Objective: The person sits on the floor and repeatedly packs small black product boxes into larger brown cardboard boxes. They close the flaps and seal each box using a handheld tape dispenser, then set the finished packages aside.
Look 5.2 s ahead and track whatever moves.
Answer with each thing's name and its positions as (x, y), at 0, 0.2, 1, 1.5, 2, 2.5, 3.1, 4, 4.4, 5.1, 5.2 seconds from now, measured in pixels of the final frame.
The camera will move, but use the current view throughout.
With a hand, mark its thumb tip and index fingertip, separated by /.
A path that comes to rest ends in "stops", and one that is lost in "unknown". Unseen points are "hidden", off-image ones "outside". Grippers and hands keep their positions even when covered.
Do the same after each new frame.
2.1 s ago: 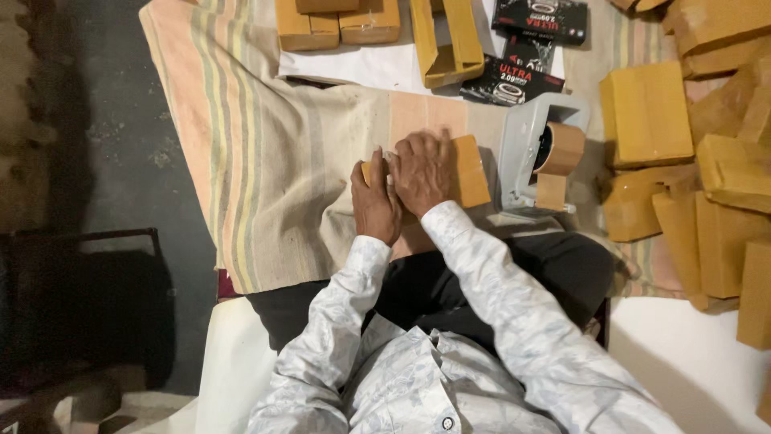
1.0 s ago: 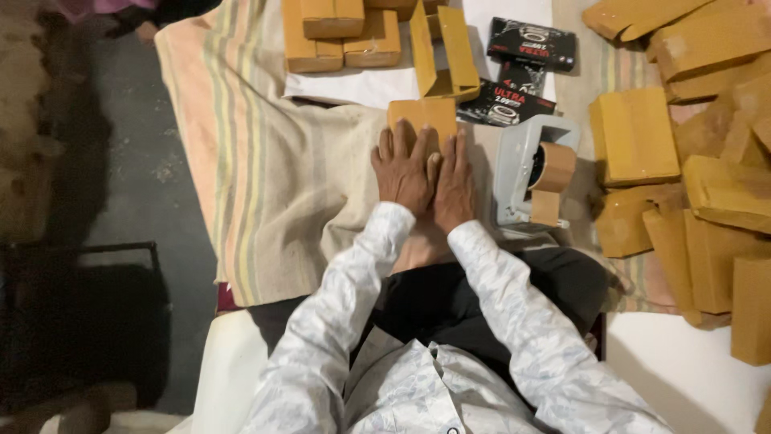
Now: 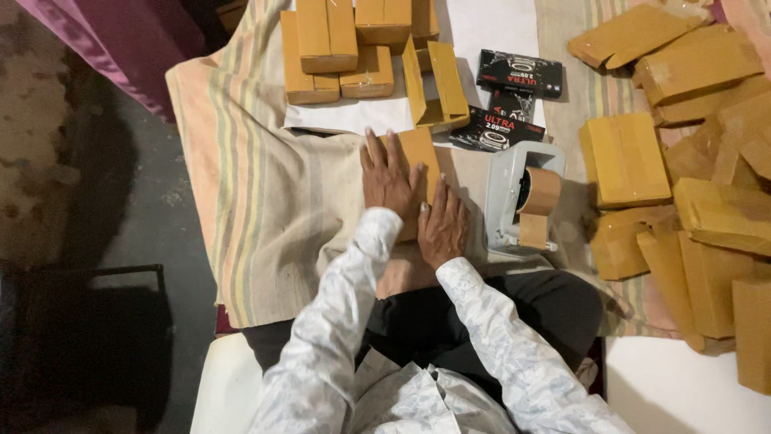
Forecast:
orange-brown sealed cardboard box: (410, 181) (408, 182) (428, 103) outside outside stops
yellow-brown cardboard box with flaps: (435, 84) (435, 84) (435, 84) (435, 84) (438, 96) (409, 184) (408, 210) (399, 205) (421, 225) (415, 233) (401, 228)
black ULTRA smartwatch box: (496, 131) (496, 131) (496, 131) (496, 131) (496, 131) (496, 131) (509, 117) (534, 76) (410, 174) (386, 176) (393, 163)
left hand: (422, 165)/(387, 133) (426, 193)/(373, 165) (415, 141)/(405, 132) (448, 197)/(421, 161) (445, 189)/(417, 161) (354, 179)/(328, 155) (392, 204)/(380, 169) (413, 208)/(412, 167) (415, 234)/(420, 191) (428, 264)/(405, 224) (428, 260)/(397, 227)
right hand: (425, 207)/(444, 177) (430, 207)/(447, 179) (477, 161)/(478, 156) (463, 72)/(473, 48) (452, 125)/(484, 99) (456, 151)/(440, 140) (452, 124)/(451, 123) (603, 97)/(601, 73) (463, 159)/(438, 156) (442, 145)/(431, 148) (452, 142)/(442, 144)

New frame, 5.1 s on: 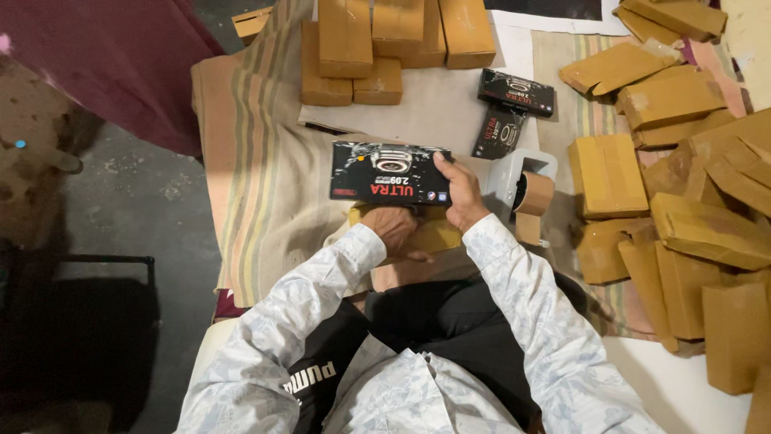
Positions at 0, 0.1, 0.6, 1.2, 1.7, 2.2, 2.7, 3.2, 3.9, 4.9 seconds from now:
yellow-brown cardboard box with flaps: (416, 229) (403, 224) (412, 201) (415, 194) (415, 198) (408, 200) (401, 189) (420, 184) (402, 187) (389, 181)
black ULTRA smartwatch box: (392, 174) (398, 164) (451, 127) (436, 125) (444, 171) (450, 174) (451, 208) (454, 205) (408, 190) (408, 181)
left hand: (423, 268)/(401, 230) (423, 263)/(393, 233) (461, 234)/(434, 211) (475, 205)/(457, 190) (453, 221)/(434, 206) (393, 202)/(391, 199) (374, 186)/(387, 162) (377, 170)/(398, 135) (396, 206)/(378, 150) (400, 216)/(392, 163)
right hand: (440, 155)/(429, 158) (448, 154)/(439, 156) (489, 149)/(478, 145) (487, 142)/(469, 136) (488, 154)/(482, 151) (496, 168)/(491, 167) (495, 192)/(492, 190) (493, 196)/(501, 200) (434, 189)/(451, 164) (425, 186)/(434, 161)

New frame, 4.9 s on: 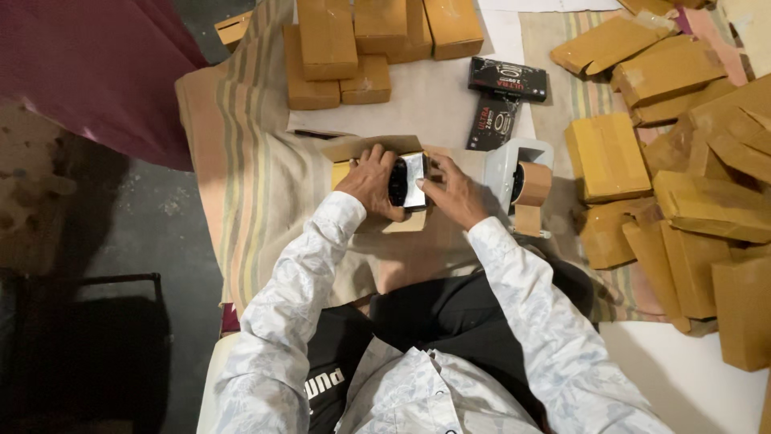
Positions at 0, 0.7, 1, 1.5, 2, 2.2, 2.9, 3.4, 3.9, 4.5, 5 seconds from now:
yellow-brown cardboard box with flaps: (385, 182) (392, 179) (395, 184) (398, 187) (394, 185) (399, 186) (401, 186) (422, 183) (429, 189) stops
black ULTRA smartwatch box: (404, 181) (408, 178) (416, 184) (421, 189) (403, 186) (403, 186) hidden hidden hidden hidden hidden
strip of brown tape: hidden hidden hidden hidden hidden hidden hidden (523, 217) (520, 228) (530, 230) (527, 236)
left hand: (398, 217)/(387, 164) (401, 210)/(395, 155) (407, 213)/(407, 155) (420, 215)/(417, 172) (405, 196)/(402, 170) (395, 187)/(389, 141) (419, 225)/(408, 168) (444, 217)/(446, 170) (468, 237)/(501, 197) (476, 219)/(506, 201) (478, 223)/(507, 202)
right hand: (422, 184)/(430, 158) (424, 207)/(419, 191) (434, 200)/(428, 191) (460, 185)/(456, 169) (430, 207)/(425, 194) (432, 206)/(431, 194) (436, 199)/(447, 172) (537, 230)/(539, 225) (524, 218)/(516, 223) (534, 224)/(535, 234) (527, 253)/(521, 259)

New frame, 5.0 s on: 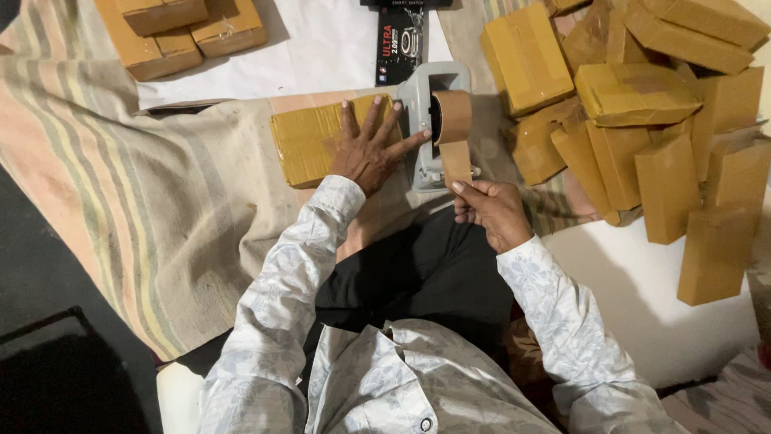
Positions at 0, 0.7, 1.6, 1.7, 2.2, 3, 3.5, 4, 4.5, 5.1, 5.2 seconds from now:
strip of brown tape: (457, 166) (455, 180) (385, 182) (376, 151) (352, 130) (351, 127) hidden hidden hidden hidden hidden
left hand: (403, 161)/(429, 130) (400, 159)/(427, 131) (367, 182)/(315, 120) (346, 179)/(303, 129) (329, 178)/(292, 133) (318, 172)/(324, 115) (321, 177)/(314, 117) (305, 182)/(306, 119) (319, 180)/(298, 113) (342, 124)/(311, 110) (345, 120)/(312, 111)
right hand: (459, 187)/(455, 193) (454, 196)/(451, 201) (385, 198)/(393, 139) (363, 169)/(382, 113) (333, 138)/(374, 88) (336, 139)/(396, 103) (332, 185)/(322, 137) (348, 184)/(350, 145) (318, 182)/(327, 117) (375, 172)/(365, 132) (380, 180)/(367, 132)

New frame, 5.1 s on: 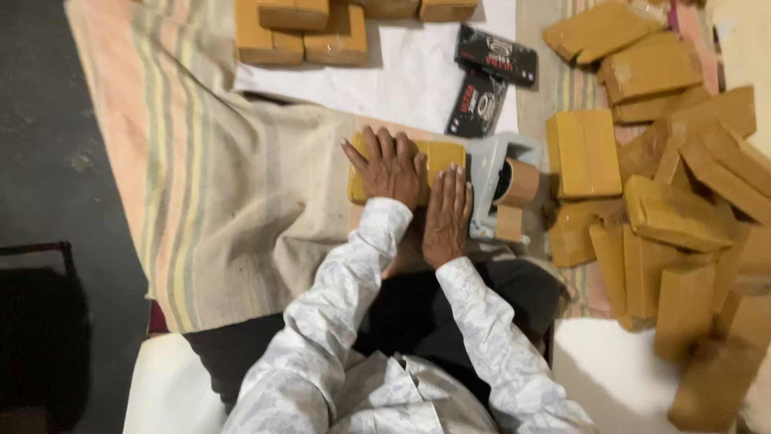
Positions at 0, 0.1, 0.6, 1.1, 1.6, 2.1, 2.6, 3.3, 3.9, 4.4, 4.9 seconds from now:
yellow-brown cardboard box with flaps: (407, 171) (408, 165) (406, 167) (394, 183) (402, 188) (386, 188) (388, 182) (389, 201) (381, 218) (385, 219) (392, 199)
left hand: (423, 155)/(399, 133) (427, 153)/(399, 134) (416, 155)/(390, 143) (382, 158)/(369, 153) (361, 157)/(356, 154) (370, 156)/(353, 157) (365, 147)/(353, 146) (386, 232)/(404, 174) (365, 192)/(357, 171) (350, 182)/(343, 186) (352, 177)/(341, 182)
right hand: (435, 206)/(444, 169) (435, 214)/(443, 170) (417, 191)/(446, 160) (387, 164)/(401, 151) (367, 149)/(383, 152) (392, 153)/(412, 153) (409, 152)/(421, 151) (416, 227)/(412, 184) (393, 193)/(405, 175) (402, 178)/(411, 181) (429, 173)/(439, 154)

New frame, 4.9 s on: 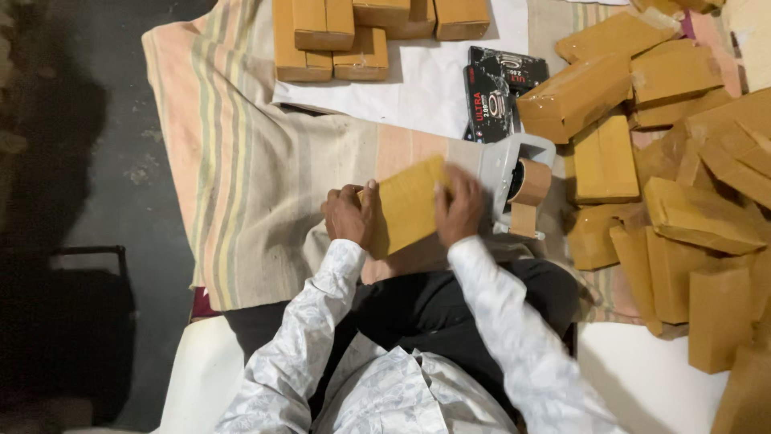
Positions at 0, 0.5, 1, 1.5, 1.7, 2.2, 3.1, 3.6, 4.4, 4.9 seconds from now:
yellow-brown cardboard box with flaps: (406, 206) (420, 205) (422, 205) (420, 210) (402, 211) (405, 214) (409, 192) (416, 204) hidden hidden
left hand: (369, 186)/(359, 192) (407, 183)/(405, 160) (420, 162)/(410, 151) (413, 161)/(398, 155) (376, 177)/(357, 181) (368, 183)/(354, 188) (379, 176)/(355, 158) (339, 216)/(334, 208) (369, 225)/(343, 207) (381, 238)/(376, 208)
right hand: (440, 180)/(449, 164) (442, 165)/(441, 159) (424, 194)/(443, 167) (414, 256)/(437, 224) (427, 225)/(433, 194) (431, 246)/(458, 221) (438, 217)/(461, 198) (442, 243)/(436, 236) (416, 115)/(395, 121) (435, 326)/(424, 313)

